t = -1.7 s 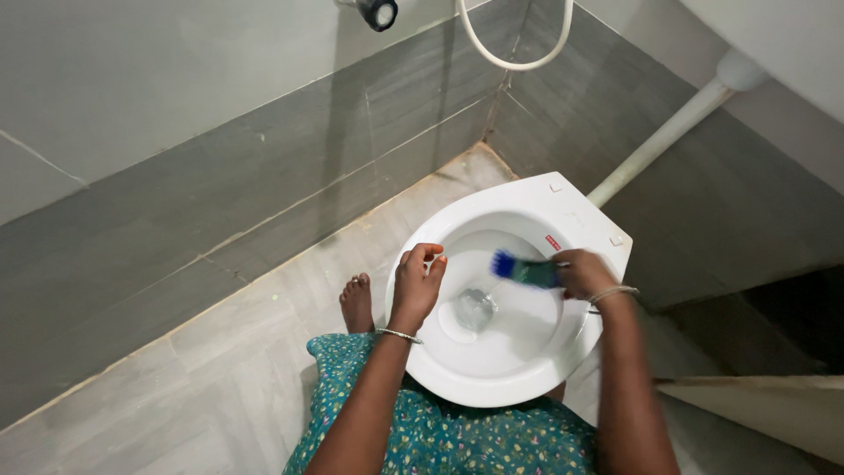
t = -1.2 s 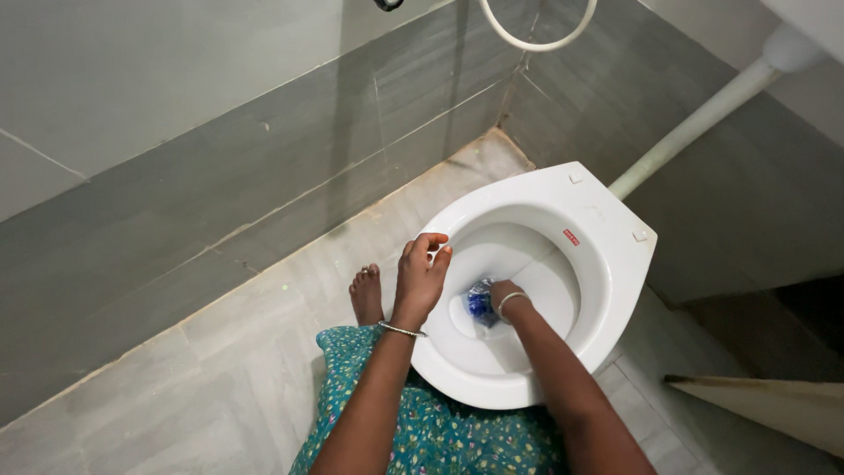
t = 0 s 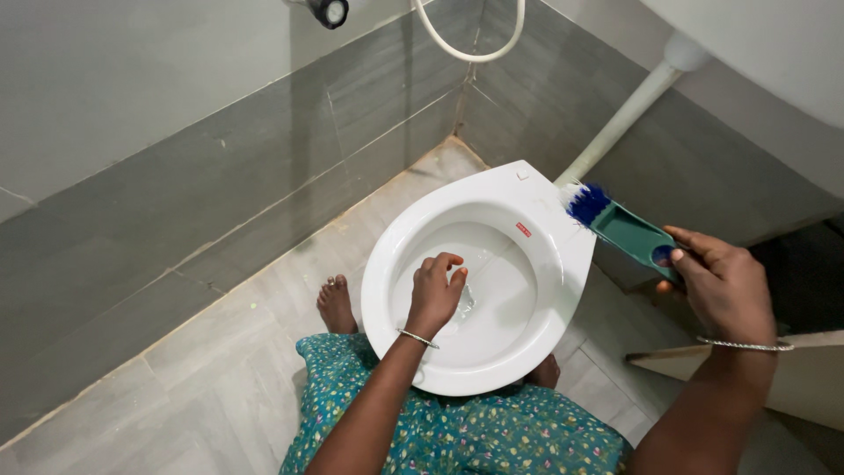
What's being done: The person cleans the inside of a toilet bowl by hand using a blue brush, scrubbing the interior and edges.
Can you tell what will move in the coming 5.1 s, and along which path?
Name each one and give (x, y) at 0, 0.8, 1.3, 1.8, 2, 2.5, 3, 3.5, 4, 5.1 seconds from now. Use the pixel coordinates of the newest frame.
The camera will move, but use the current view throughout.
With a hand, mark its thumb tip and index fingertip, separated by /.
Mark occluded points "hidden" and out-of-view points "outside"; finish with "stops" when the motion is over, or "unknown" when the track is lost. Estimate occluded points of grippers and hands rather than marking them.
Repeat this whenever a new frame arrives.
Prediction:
green scrub brush with blue bristles: (625, 232) (596, 258) (567, 232) (542, 223) (610, 249) (583, 238) (549, 222) (534, 221) (558, 224) (519, 194)
left hand: (463, 271)/(459, 264) (449, 274)/(443, 266) (445, 272)/(440, 265) (445, 275)/(440, 267) (444, 277)/(439, 269) (444, 276)/(439, 268) (445, 275)/(439, 267) (448, 277)/(442, 269) (449, 279)/(443, 270) (398, 257)/(392, 246)
right hand: (673, 251)/(668, 230) (639, 268)/(631, 259) (608, 240)/(601, 233) (580, 234)/(575, 226) (653, 268)/(649, 260) (630, 252)/(624, 244) (590, 238)/(587, 229) (583, 230)/(577, 229) (599, 233)/(596, 237) (550, 212)/(543, 200)

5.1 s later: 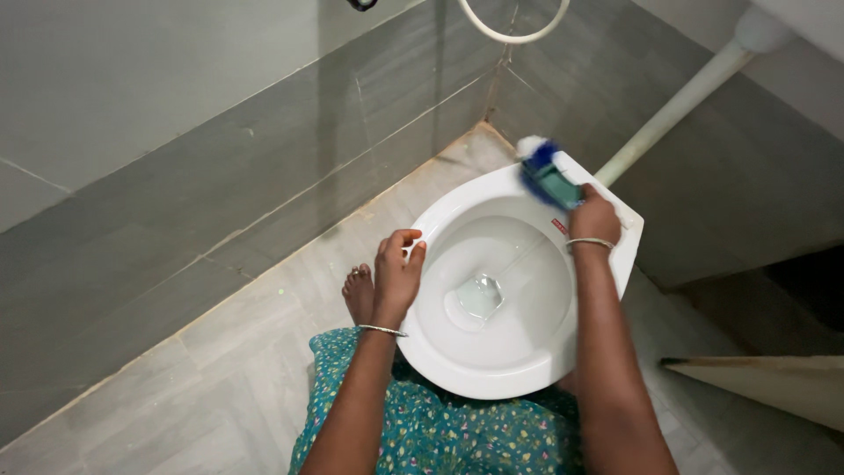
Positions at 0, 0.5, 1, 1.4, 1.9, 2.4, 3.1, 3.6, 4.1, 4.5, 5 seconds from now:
green scrub brush with blue bristles: (553, 181) (436, 303) (523, 353) (460, 338) (610, 256) (525, 315) (477, 297) (536, 244) (461, 278) (479, 259) (458, 269)
left hand: (423, 245)/(417, 233) (375, 225)/(372, 217) (393, 231)/(391, 223) (410, 234)/(408, 226) (415, 237)/(414, 228) (414, 238)/(413, 229) (414, 242)/(412, 233) (417, 241)/(415, 233) (417, 242)/(415, 233) (426, 243)/(424, 234) (427, 244)/(425, 236)
right hand: (585, 201)/(579, 188) (487, 302)/(461, 289) (570, 342)/(546, 330) (509, 331)/(484, 322) (656, 266)/(640, 253) (555, 305)/(543, 287) (498, 309)/(496, 307) (548, 250)/(548, 252) (488, 287)/(479, 275) (500, 276)/(493, 260) (478, 286)/(471, 264)

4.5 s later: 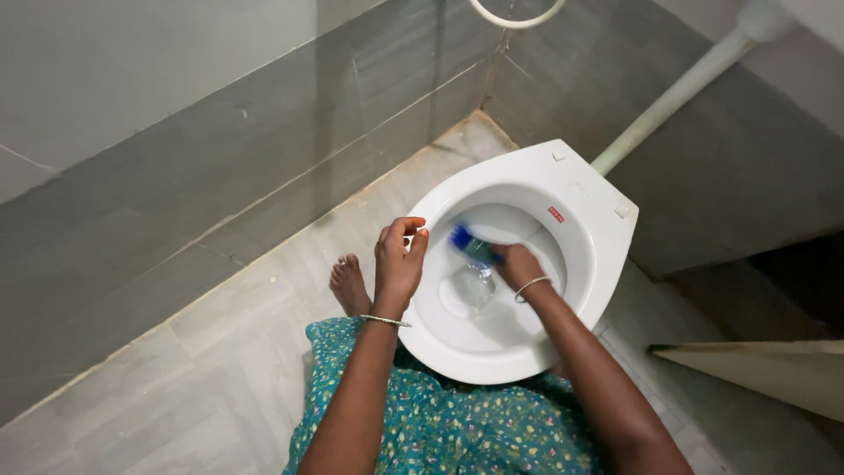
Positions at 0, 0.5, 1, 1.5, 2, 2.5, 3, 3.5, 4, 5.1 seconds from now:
green scrub brush with blue bristles: (476, 248) (455, 258) (451, 284) (486, 277) (479, 295) (536, 264) (529, 230) (504, 260) (496, 268) (489, 212)
left hand: (423, 232)/(421, 223) (425, 233)/(422, 225) (427, 233)/(424, 225) (423, 234)/(420, 225) (417, 231)/(415, 223) (424, 230)/(422, 223) (431, 229)/(428, 222) (466, 257)/(462, 252) (520, 283)/(521, 299) (495, 245)/(470, 234)
right hand: (496, 265)/(490, 249) (475, 275)/(468, 254) (475, 293)/(464, 281) (501, 281)/(500, 280) (502, 299)/(491, 294) (562, 278)/(550, 273) (554, 248)/(544, 234) (526, 289)/(530, 259) (517, 292)/(517, 282) (525, 282)/(531, 252)

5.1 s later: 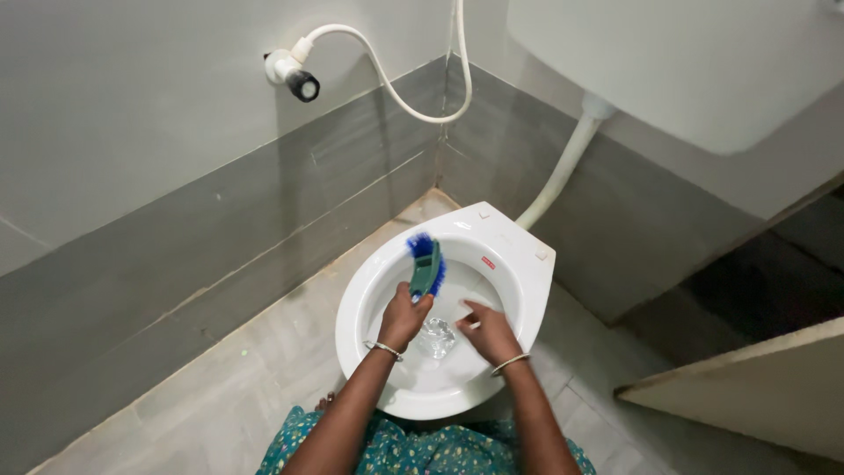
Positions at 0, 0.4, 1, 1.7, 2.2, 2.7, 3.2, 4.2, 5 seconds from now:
green scrub brush with blue bristles: (426, 268) (491, 289) (505, 292) (514, 271) (515, 306) (518, 303) (504, 258) (380, 324) (439, 338)
left hand: (431, 295)/(413, 288) (496, 328)/(489, 297) (492, 326)/(500, 292) (501, 306)/(509, 273) (500, 344)/(508, 310) (503, 342)/(511, 305) (498, 296)/(501, 257) (371, 355)/(373, 329) (446, 343)/(433, 347)
right hand: (459, 326)/(464, 300) (524, 336)/(541, 321) (516, 348)/(541, 318) (520, 347)/(545, 317) (519, 348)/(537, 319) (522, 347)/(548, 315) (526, 347)/(549, 320) (524, 343)/(543, 318) (520, 341)/(539, 331)

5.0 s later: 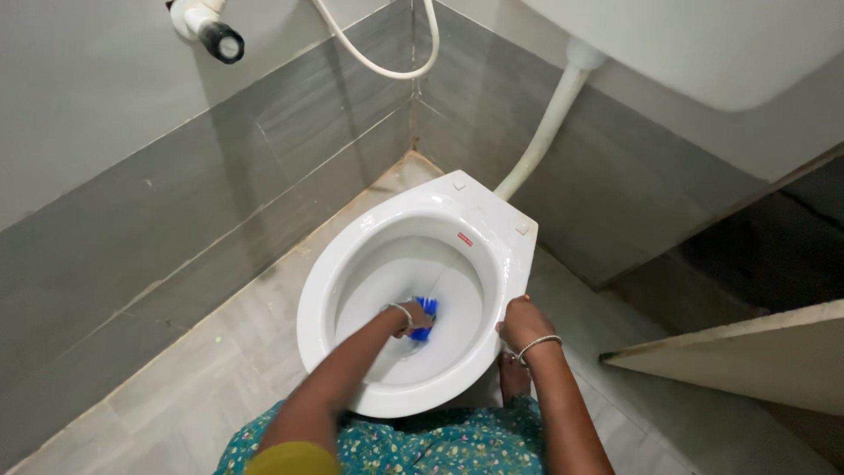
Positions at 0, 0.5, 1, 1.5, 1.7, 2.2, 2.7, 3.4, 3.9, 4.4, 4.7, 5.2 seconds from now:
green scrub brush with blue bristles: (423, 319) (470, 250) (471, 251) (440, 268) (448, 265) (409, 319) (425, 283) (354, 278) (371, 280) (418, 322) (424, 326) (406, 302)
left hand: (431, 323)/(417, 329) (457, 269)/(461, 260) (459, 268)/(457, 265) (435, 281)/(427, 285) (440, 282)/(433, 284) (413, 329)/(398, 332) (413, 298)/(413, 293) (338, 311)/(333, 304) (365, 315)/(360, 299) (412, 344)/(407, 339) (423, 344)/(416, 337) (386, 316)/(388, 309)
right hand: (504, 325)/(525, 312) (501, 326)/(516, 319) (501, 328)/(515, 319) (504, 327)/(515, 321) (501, 326)/(513, 319) (502, 327)/(516, 322) (502, 326)/(516, 321) (500, 327)/(514, 321) (481, 313)/(501, 304) (482, 315)/(502, 308) (481, 314)/(502, 304) (481, 314)/(502, 299)

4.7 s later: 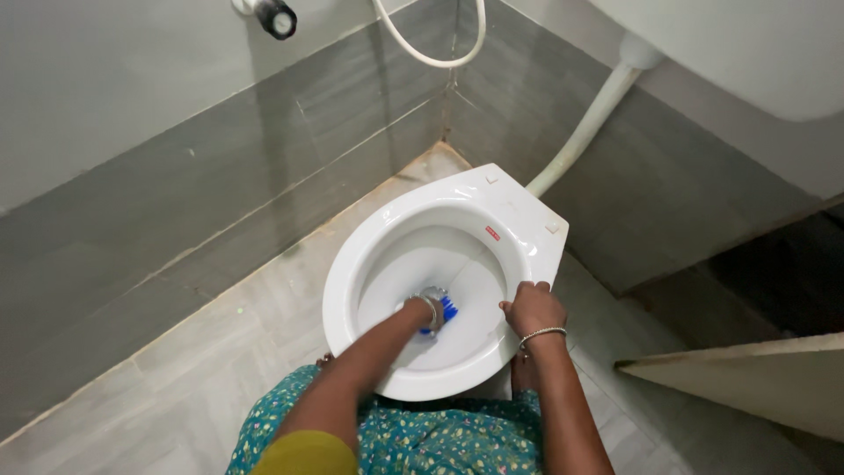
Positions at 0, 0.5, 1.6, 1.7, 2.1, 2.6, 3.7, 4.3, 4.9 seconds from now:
green scrub brush with blue bristles: (440, 314) (424, 289) (423, 249) (423, 259) (451, 271) (438, 278) (383, 303) (411, 279) (458, 248)
left hand: (438, 332)/(431, 324) (404, 301)/(406, 294) (410, 281)/(408, 253) (412, 295)/(411, 264) (451, 322)/(427, 268) (468, 346)/(459, 292) (341, 265)/(326, 244) (333, 271)/(320, 251) (352, 276)/(344, 259)
right hand: (502, 306)/(523, 297) (502, 306)/(524, 293) (503, 297)/(519, 289) (490, 290)/(504, 277) (448, 295)/(450, 306) (444, 289)/(449, 302) (396, 323)/(388, 314) (413, 297)/(414, 294) (443, 262)/(451, 252)

